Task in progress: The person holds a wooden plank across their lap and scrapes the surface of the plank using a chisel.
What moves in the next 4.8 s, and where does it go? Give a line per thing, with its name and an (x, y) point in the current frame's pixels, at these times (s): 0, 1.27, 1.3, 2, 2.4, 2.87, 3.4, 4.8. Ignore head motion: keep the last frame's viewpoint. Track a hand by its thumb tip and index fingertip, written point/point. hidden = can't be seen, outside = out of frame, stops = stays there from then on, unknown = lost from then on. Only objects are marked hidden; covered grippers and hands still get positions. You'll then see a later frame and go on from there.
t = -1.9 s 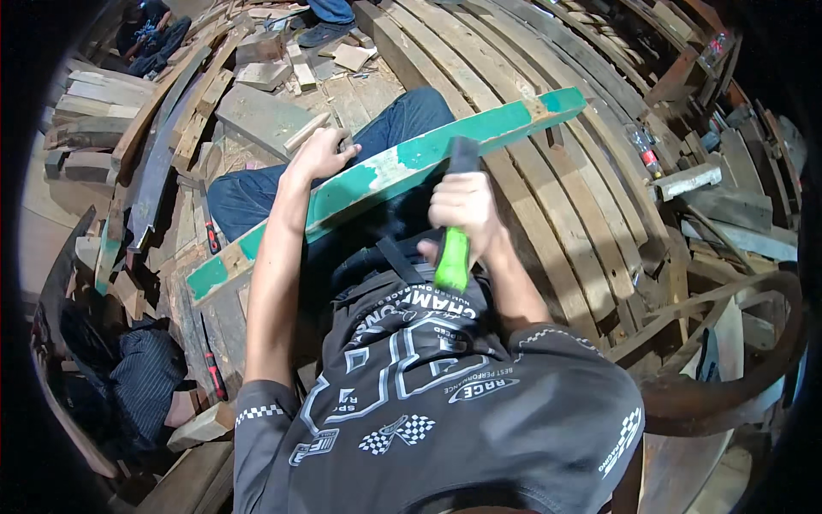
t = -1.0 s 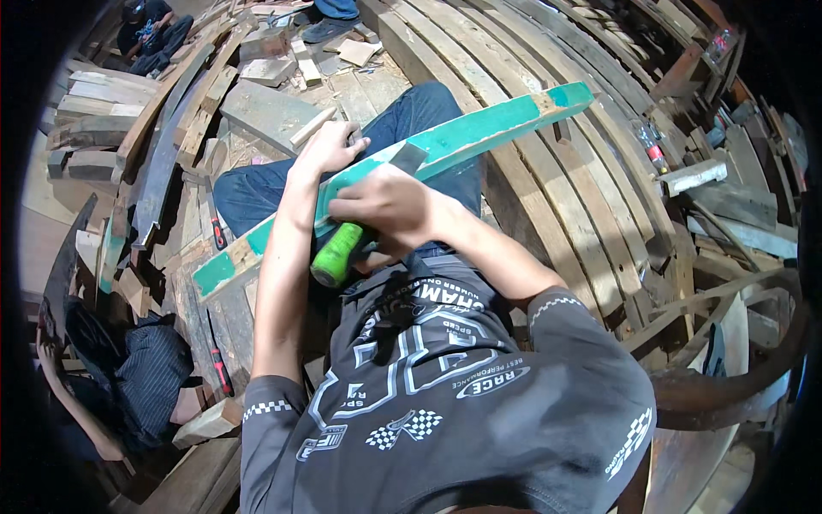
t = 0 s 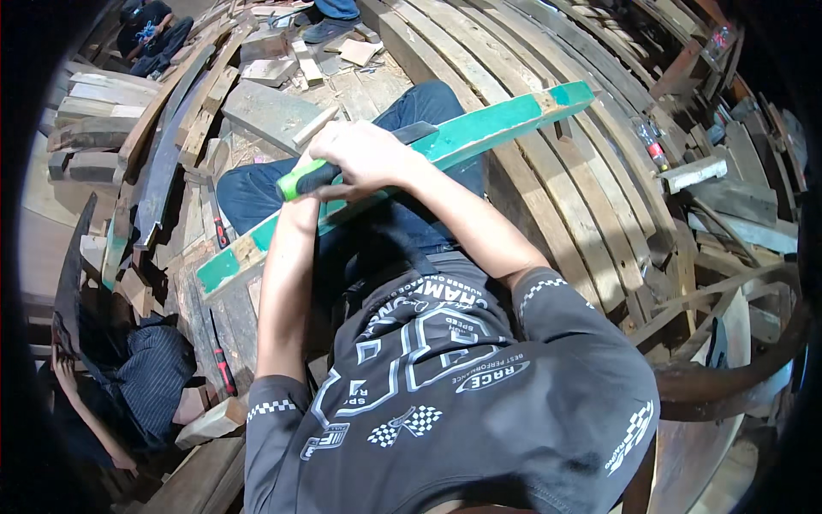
green-handled chisel: (356, 159) (352, 181) (354, 177) (366, 169) (379, 172) (421, 144) (408, 135) (421, 143)
left hand: (345, 142)/(352, 125) (365, 132)/(361, 136) (362, 128)/(360, 136) (353, 147)/(358, 125) (370, 139)/(360, 130) stops
right hand: (317, 195)/(317, 158) (329, 216)/(330, 185) (329, 212)/(330, 181) (344, 208)/(337, 174) (358, 205)/(347, 170) (390, 174)/(386, 140) (383, 166)/(383, 136) (397, 169)/(396, 139)

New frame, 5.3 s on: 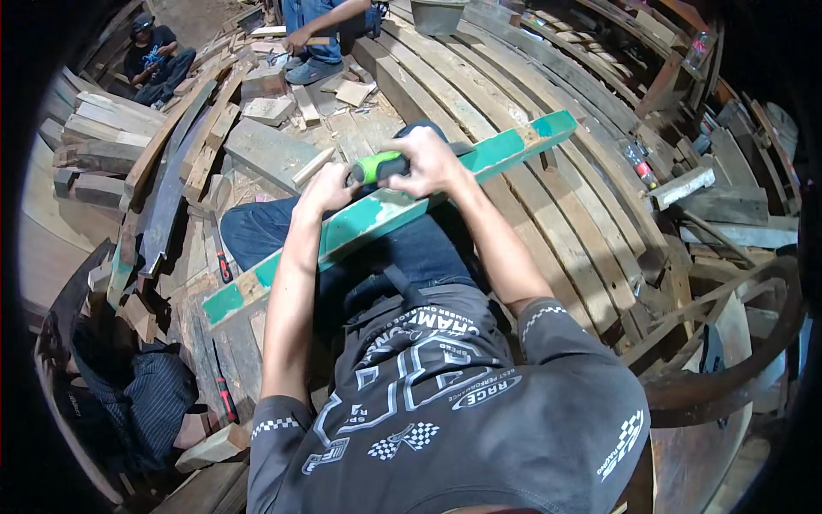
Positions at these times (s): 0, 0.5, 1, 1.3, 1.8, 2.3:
green-handled chisel: (414, 159) (416, 187) (433, 149) (455, 150) (457, 142) (433, 175)
right hand: (385, 187)/(387, 164) (397, 208)/(394, 179) (406, 174)/(404, 148) (423, 172)/(423, 147) (423, 164)/(424, 143) (420, 188)/(418, 165)

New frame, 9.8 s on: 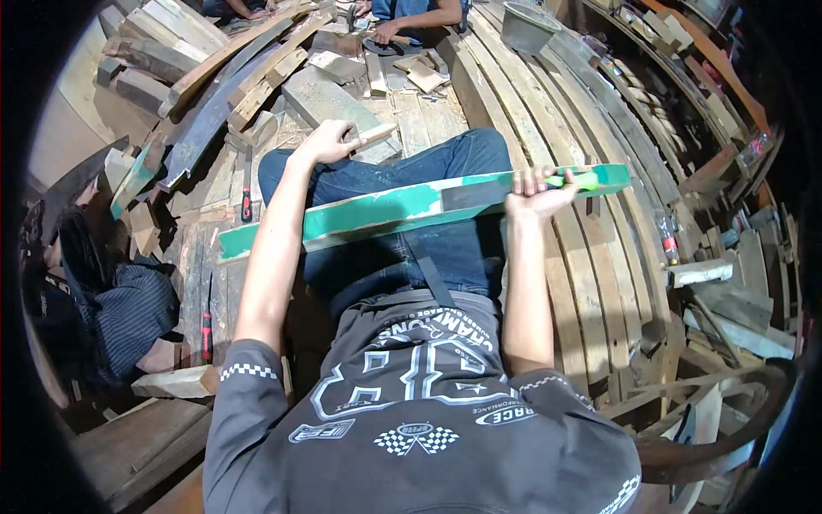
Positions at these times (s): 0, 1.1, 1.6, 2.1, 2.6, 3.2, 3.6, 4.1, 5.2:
green-handled chisel: (521, 188) (519, 231) (469, 275) (454, 280) (535, 202) (536, 218) (521, 251) (480, 275) (459, 282)
right hand: (572, 165)/(549, 172) (555, 276)/(519, 237) (448, 332)/(455, 304) (431, 323)/(445, 308) (571, 216)/(574, 183) (563, 234)/(553, 233) (526, 306)/(518, 280) (461, 324)/(475, 301) (442, 328)/(454, 307)

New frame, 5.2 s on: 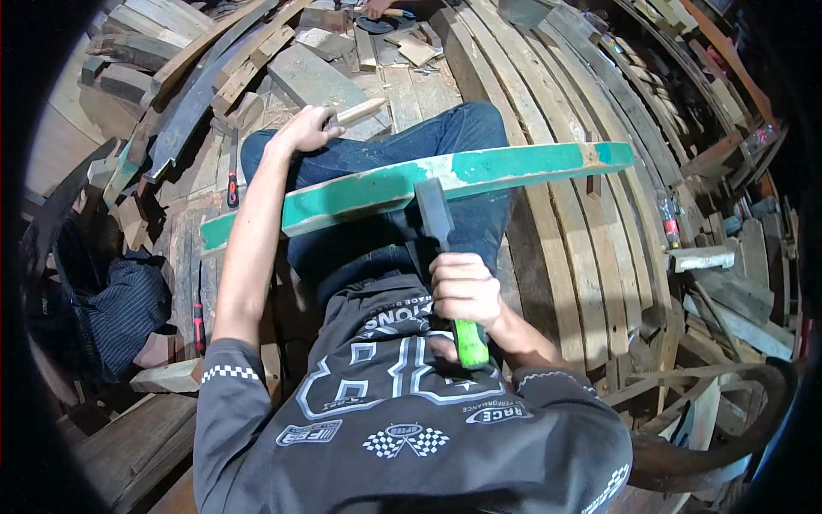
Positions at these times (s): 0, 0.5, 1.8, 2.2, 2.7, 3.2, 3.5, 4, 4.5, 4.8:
green-handled chisel: (450, 267) (452, 246) (483, 228) (501, 203) (501, 217) (491, 216) (495, 220) (490, 220) (481, 215) (491, 223)
green painted wooden plank: (419, 179) (419, 179) (410, 184) (391, 187) (395, 186) (395, 184) (396, 185) (402, 183) stops
left hand: (343, 125)/(332, 121) (346, 121)/(331, 117) (434, 173)/(426, 153) (436, 171)/(423, 152) (399, 197)/(413, 165) (397, 196)/(413, 164) (396, 196)/(413, 167) (393, 194)/(411, 166) (392, 194)/(404, 169) (391, 192)/(402, 168)
right hand: (432, 317)/(445, 294) (427, 303)/(443, 281) (532, 268)/(496, 244) (555, 249)/(522, 199) (538, 258)/(513, 209) (522, 258)/(500, 207) (530, 262)/(507, 212) (518, 260)/(500, 210) (514, 258)/(495, 207) (521, 266)/(502, 216)

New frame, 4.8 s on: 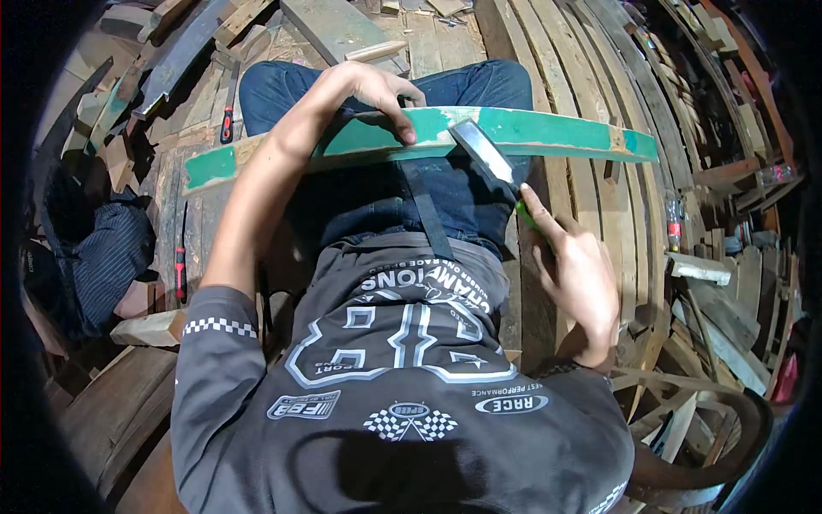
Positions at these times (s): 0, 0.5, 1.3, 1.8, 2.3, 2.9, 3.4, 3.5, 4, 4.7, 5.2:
green-handled chisel: (511, 190) (504, 178) (512, 181) (513, 185) (506, 180) (506, 181) (506, 180) (499, 167) (527, 173) (541, 138) (552, 143)
right hand: (536, 242)/(525, 185) (533, 231)/(520, 171) (532, 226)/(524, 172) (533, 229)/(526, 175) (527, 226)/(521, 174) (529, 229)/(521, 175) (528, 226)/(522, 172) (519, 214)/(514, 160) (578, 226)/(564, 170) (625, 138)/(610, 132) (635, 132)/(618, 132)

